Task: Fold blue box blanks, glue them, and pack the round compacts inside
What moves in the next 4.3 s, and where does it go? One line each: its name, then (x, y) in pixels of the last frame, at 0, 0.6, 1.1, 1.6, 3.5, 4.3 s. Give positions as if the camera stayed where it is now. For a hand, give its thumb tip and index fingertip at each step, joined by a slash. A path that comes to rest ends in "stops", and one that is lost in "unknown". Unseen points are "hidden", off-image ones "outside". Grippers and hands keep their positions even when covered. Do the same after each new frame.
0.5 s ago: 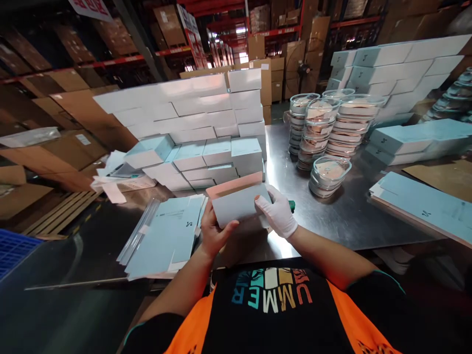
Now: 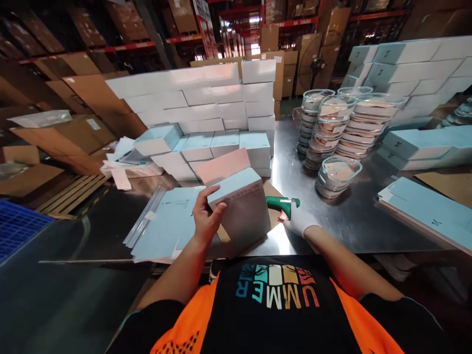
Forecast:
green hot glue gun: (283, 205) (285, 202) (299, 182) (289, 210) stops
light blue carton: (237, 208) (247, 204) (252, 208) hidden hidden (252, 213)
round clear compact dish: (333, 186) (333, 186) (333, 186) (333, 186) (363, 146) (253, 210)
round clear compact dish: (340, 170) (340, 170) (340, 170) (340, 170) (385, 132) (287, 173)
left hand: (223, 201)/(217, 187) (249, 203)/(240, 189) (246, 203)/(237, 190) unknown
right hand: (281, 216)/(290, 202) (278, 211)/(277, 208) (286, 194)/(287, 198) (287, 182)/(281, 180) (398, 149)/(396, 156) (266, 216)/(262, 200)

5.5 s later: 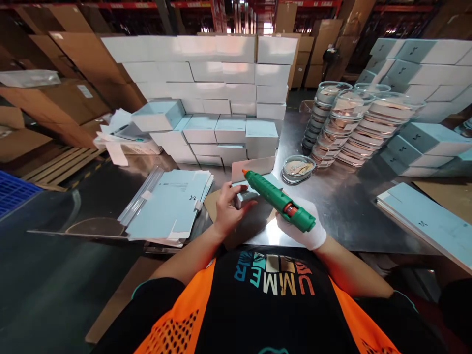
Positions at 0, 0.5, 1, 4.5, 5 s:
green hot glue gun: hidden (300, 182) (296, 209) stops
light blue carton: (251, 202) (251, 199) (253, 203) (198, 121) (198, 121)
light blue carton: hidden hidden hidden (226, 206) (252, 185)
left hand: (255, 200)/(246, 188) (245, 198)/(239, 188) (240, 198)/(238, 189) unknown

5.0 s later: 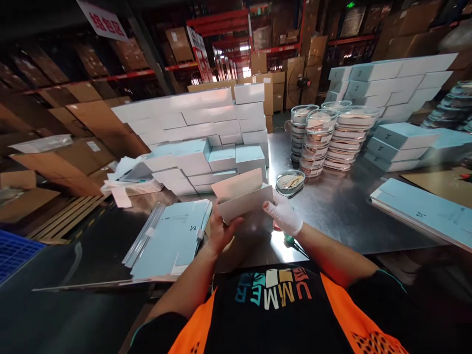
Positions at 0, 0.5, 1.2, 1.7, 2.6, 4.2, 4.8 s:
green hot glue gun: (288, 239) (288, 239) (278, 214) (305, 189) (281, 213) (291, 209) (291, 209)
light blue carton: (243, 205) (246, 207) (236, 214) (243, 217) (241, 219) (240, 198) (254, 216)
round clear compact dish: (290, 182) (290, 182) (290, 182) (290, 182) (290, 182) (292, 161) (256, 209)
left hand: (242, 219)/(229, 200) (246, 225)/(232, 207) (229, 217)/(217, 203) (230, 208)/(224, 198) (223, 207)/(222, 198) (227, 222)/(212, 205) (249, 237)/(236, 217)
right hand: (260, 199)/(252, 189) (258, 194)/(256, 183) (274, 217)/(277, 206) (288, 208)/(287, 199) (279, 200)/(284, 212) (310, 158)/(305, 160) (267, 223)/(266, 197)

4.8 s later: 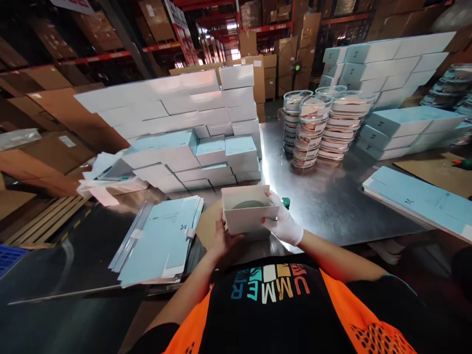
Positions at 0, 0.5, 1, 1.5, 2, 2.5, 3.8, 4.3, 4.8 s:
green hot glue gun: (285, 204) (285, 204) (273, 201) (255, 199) (270, 188) (270, 203) stops
light blue carton: (247, 211) (243, 220) (230, 210) (237, 212) (236, 208) (237, 212) hidden (204, 144) (204, 144)
light blue carton: hidden hidden hidden hidden hidden hidden (167, 234) (209, 206) (233, 194)
left hand: (243, 233)/(229, 213) (238, 237)/(230, 221) (215, 212)/(209, 204) (232, 208)/(223, 200) (234, 209)/(223, 201) (223, 210)/(218, 202) (163, 229)/(144, 237) (181, 215)/(198, 212) (238, 217)/(207, 187)
right hand: (260, 219)/(259, 191) (261, 211)/(257, 193) (276, 214)/(277, 200) (263, 212)/(257, 202) (268, 201)/(269, 200) (269, 186)/(268, 185) unknown

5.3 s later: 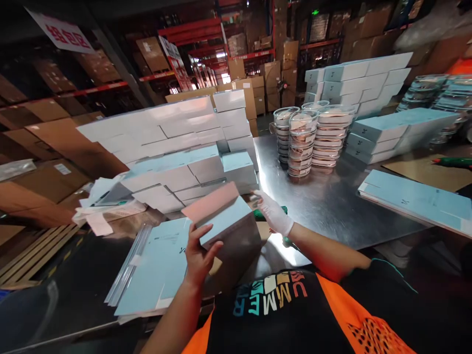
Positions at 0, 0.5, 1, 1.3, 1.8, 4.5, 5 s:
green hot glue gun: (280, 217) (276, 205) (256, 220) (280, 193) (277, 234) (277, 234) (273, 216)
light blue carton: (225, 231) (225, 230) (239, 224) (236, 227) (245, 230) (240, 230) (236, 227)
left hand: (217, 239)/(207, 228) (202, 224)/(201, 214) (238, 227)/(229, 215) (224, 225)/(217, 214) (226, 223)/(224, 215) (241, 255)/(227, 239) (235, 250)/(225, 236)
right hand: (254, 205)/(252, 195) (282, 217)/(281, 207) (259, 235)/(262, 233) (268, 206)/(272, 211) (263, 195)/(256, 192) (255, 240)/(249, 211) (252, 216)/(252, 203)

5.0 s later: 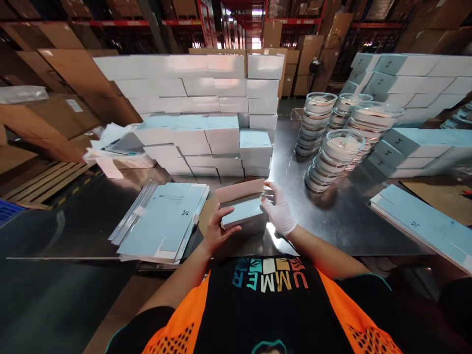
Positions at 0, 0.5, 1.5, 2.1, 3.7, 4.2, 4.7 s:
green hot glue gun: (284, 206) (284, 191) (282, 209) (286, 208) stops
light blue carton: (242, 206) (238, 210) (244, 210) (246, 216) (255, 134) (260, 134) (260, 134)
light blue carton: hidden hidden hidden hidden (170, 218) (229, 203) (250, 207)
left hand: (238, 227)/(230, 212) (230, 215)/(225, 203) (231, 205)/(227, 195) (235, 212)/(225, 200) unknown
right hand: (261, 201)/(263, 187) (284, 206)/(286, 194) (282, 196)/(282, 209) (256, 215)/(255, 194) (274, 126)/(268, 130) unknown

